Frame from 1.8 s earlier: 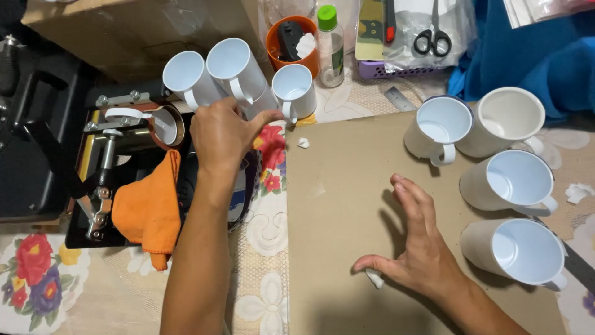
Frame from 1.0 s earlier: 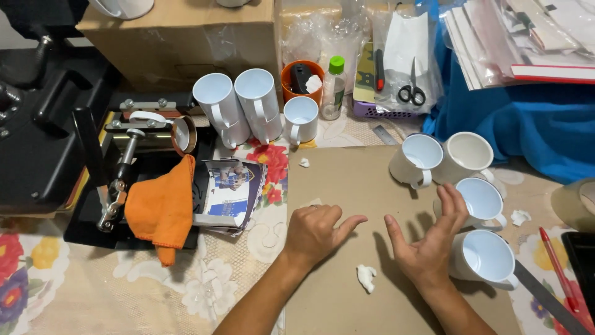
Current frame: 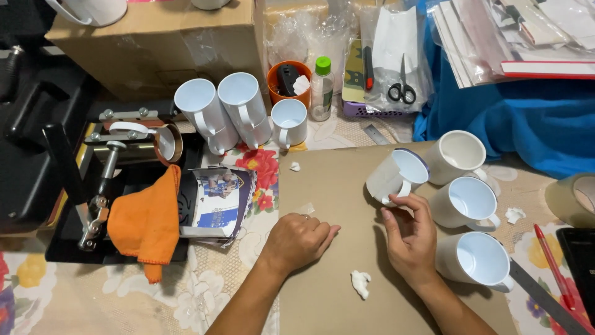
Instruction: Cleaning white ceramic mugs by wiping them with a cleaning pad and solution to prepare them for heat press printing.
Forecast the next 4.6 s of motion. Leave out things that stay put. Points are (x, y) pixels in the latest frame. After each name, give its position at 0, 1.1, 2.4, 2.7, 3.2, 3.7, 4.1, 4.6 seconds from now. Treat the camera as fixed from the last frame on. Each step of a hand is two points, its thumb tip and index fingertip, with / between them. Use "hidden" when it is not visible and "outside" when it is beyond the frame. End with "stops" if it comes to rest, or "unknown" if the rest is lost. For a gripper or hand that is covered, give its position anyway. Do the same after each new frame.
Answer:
white ceramic mug: (397, 177) (376, 221) (352, 232) (350, 240) (350, 236) (349, 230) stops
printed transfer paper with white back: (382, 181) (361, 215) (335, 232) (329, 240) (330, 234) (330, 229) stops
left hand: (338, 227)/(315, 240) (370, 257)/(369, 251) (337, 290)/(304, 185) (349, 288)/(325, 187) (345, 289)/(321, 184) (347, 276)/(323, 184) (346, 276)/(324, 184) (341, 279)/(324, 184)
right hand: (387, 212)/(394, 200) (367, 249)/(384, 230) (349, 269)/(373, 217) (352, 286)/(372, 226) (350, 288)/(370, 228) (346, 273)/(385, 248) (345, 277)/(366, 227) (347, 287)/(383, 241)

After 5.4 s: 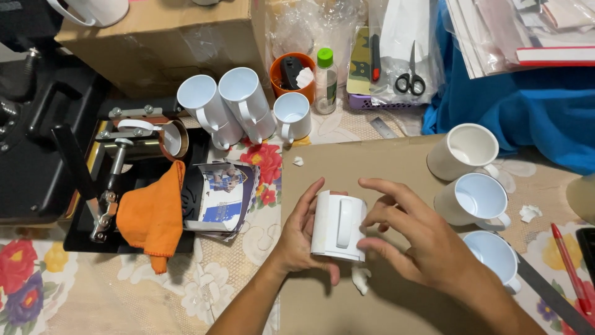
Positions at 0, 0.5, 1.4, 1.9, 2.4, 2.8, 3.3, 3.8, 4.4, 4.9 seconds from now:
white ceramic mug: (338, 226) (344, 249) (347, 249) (351, 249) (347, 247) (350, 248) (351, 242) (352, 241) (347, 248) (349, 247)
printed transfer paper with white back: (321, 222) (327, 240) (331, 236) stops
left hand: (329, 282)/(321, 179) (319, 303)/(334, 187) (316, 294)/(340, 190) (322, 286)/(351, 194) (316, 286)/(349, 194) (321, 287)/(351, 195) (332, 290)/(342, 190) (335, 293)/(335, 184) (317, 296)/(339, 187) (316, 289)/(344, 189)
right hand: (363, 241)/(370, 231) (368, 249)/(378, 247) (367, 247)/(373, 239) (367, 243)/(378, 236) (376, 238)/(374, 229) (374, 244)/(381, 238) (371, 236)/(378, 231) (375, 237)/(378, 232) (375, 255)/(368, 245) (378, 248)/(373, 249)

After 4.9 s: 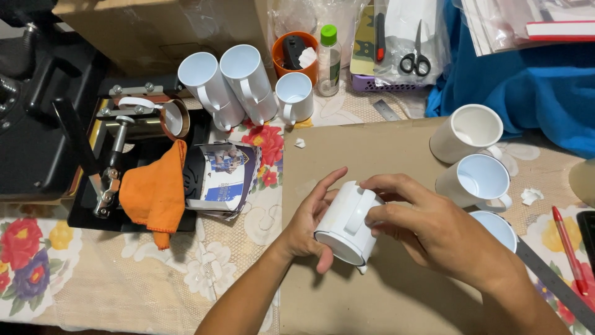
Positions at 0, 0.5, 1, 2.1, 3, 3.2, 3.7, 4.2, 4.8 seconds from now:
left hand: (316, 263)/(345, 168) (317, 264)/(352, 172) (315, 264)/(354, 175) (313, 268)/(352, 176) (312, 266)/(354, 175) (310, 265)/(356, 176) (306, 260)/(354, 175) (308, 259)/(358, 176) (311, 254)/(366, 185)
right hand: (378, 223)/(373, 225) (380, 227)/(375, 228) (393, 222)/(377, 233) (380, 229)/(379, 231) (380, 228)/(375, 228) (390, 225)/(375, 233) (376, 225)/(374, 223) (386, 233)/(373, 220) (370, 231)/(377, 227)

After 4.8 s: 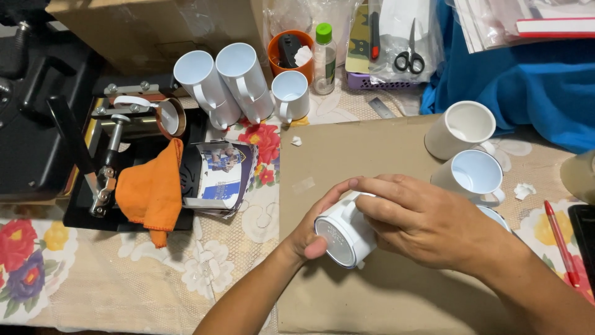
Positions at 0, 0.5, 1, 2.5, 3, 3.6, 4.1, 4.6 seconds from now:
white ceramic mug: (347, 229) (346, 221) (347, 225) (320, 195) (347, 214) (386, 232) (395, 239) (391, 234)
printed transfer paper with white back: (335, 209) (357, 233) (361, 236) (359, 234) (383, 233) (332, 235) (333, 243) (330, 243)
left hand: (309, 248)/(362, 181) (306, 250)/(356, 172) (310, 252)/(356, 172) (293, 253)/(320, 153) (328, 269)/(320, 154) (292, 321)/(327, 164) (348, 241)/(351, 175) (342, 241)/(348, 179)
right hand: (366, 225)/(374, 221) (375, 224)/(375, 205) (375, 223)/(384, 220) (415, 291)/(420, 272) (349, 280)/(398, 173) (402, 260)/(417, 193) (404, 250)/(375, 239) (406, 247)/(380, 229)

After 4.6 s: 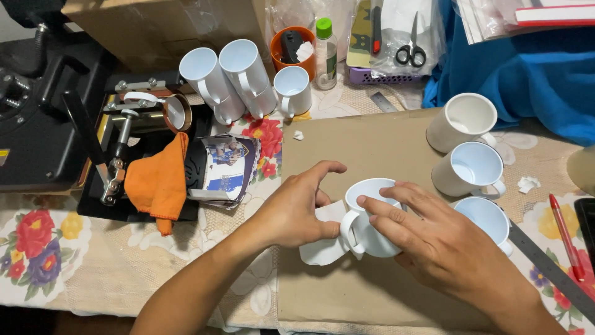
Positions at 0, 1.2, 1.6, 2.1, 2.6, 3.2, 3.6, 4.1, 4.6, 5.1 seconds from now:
white ceramic mug: (374, 218) (381, 183) (372, 175) (367, 173) (396, 173) stops
printed transfer paper with white back: (326, 234) (300, 210) (287, 188) (296, 187) (317, 194) (342, 196) (347, 188) (345, 181) stops
left hand: (338, 231)/(345, 172) (303, 213)/(304, 149) (291, 187)/(279, 132) (300, 182)/(284, 132) (316, 187)/(313, 139) (349, 187)/(354, 131) (351, 191)/(349, 135) (358, 176)/(344, 132) (358, 177)/(341, 135) (360, 178)/(343, 137)
right hand: (401, 238)/(374, 219) (410, 231)/(420, 169) (379, 216)/(391, 160) (363, 210)/(384, 154) (367, 206)/(408, 144) (369, 204)/(371, 161) (376, 183)/(383, 142) (370, 171)/(386, 155) (369, 168)/(381, 158) (373, 170)/(387, 164)

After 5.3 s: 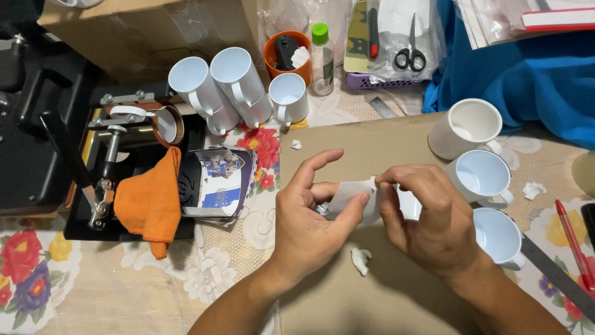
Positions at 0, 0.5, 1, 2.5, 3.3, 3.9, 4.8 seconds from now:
printed transfer paper with white back: (353, 200) (355, 204) (352, 206) (339, 202) (333, 194) (330, 185) (337, 205)
left hand: (363, 197)/(342, 152) (362, 201)/(345, 157) (354, 205)/(337, 154) (337, 202)/(314, 155) (328, 187)/(296, 135) (294, 195)/(303, 154) (361, 226)/(363, 214)
right hand: (384, 186)/(400, 180) (382, 193)/(389, 188) (382, 194)/(386, 191) unknown

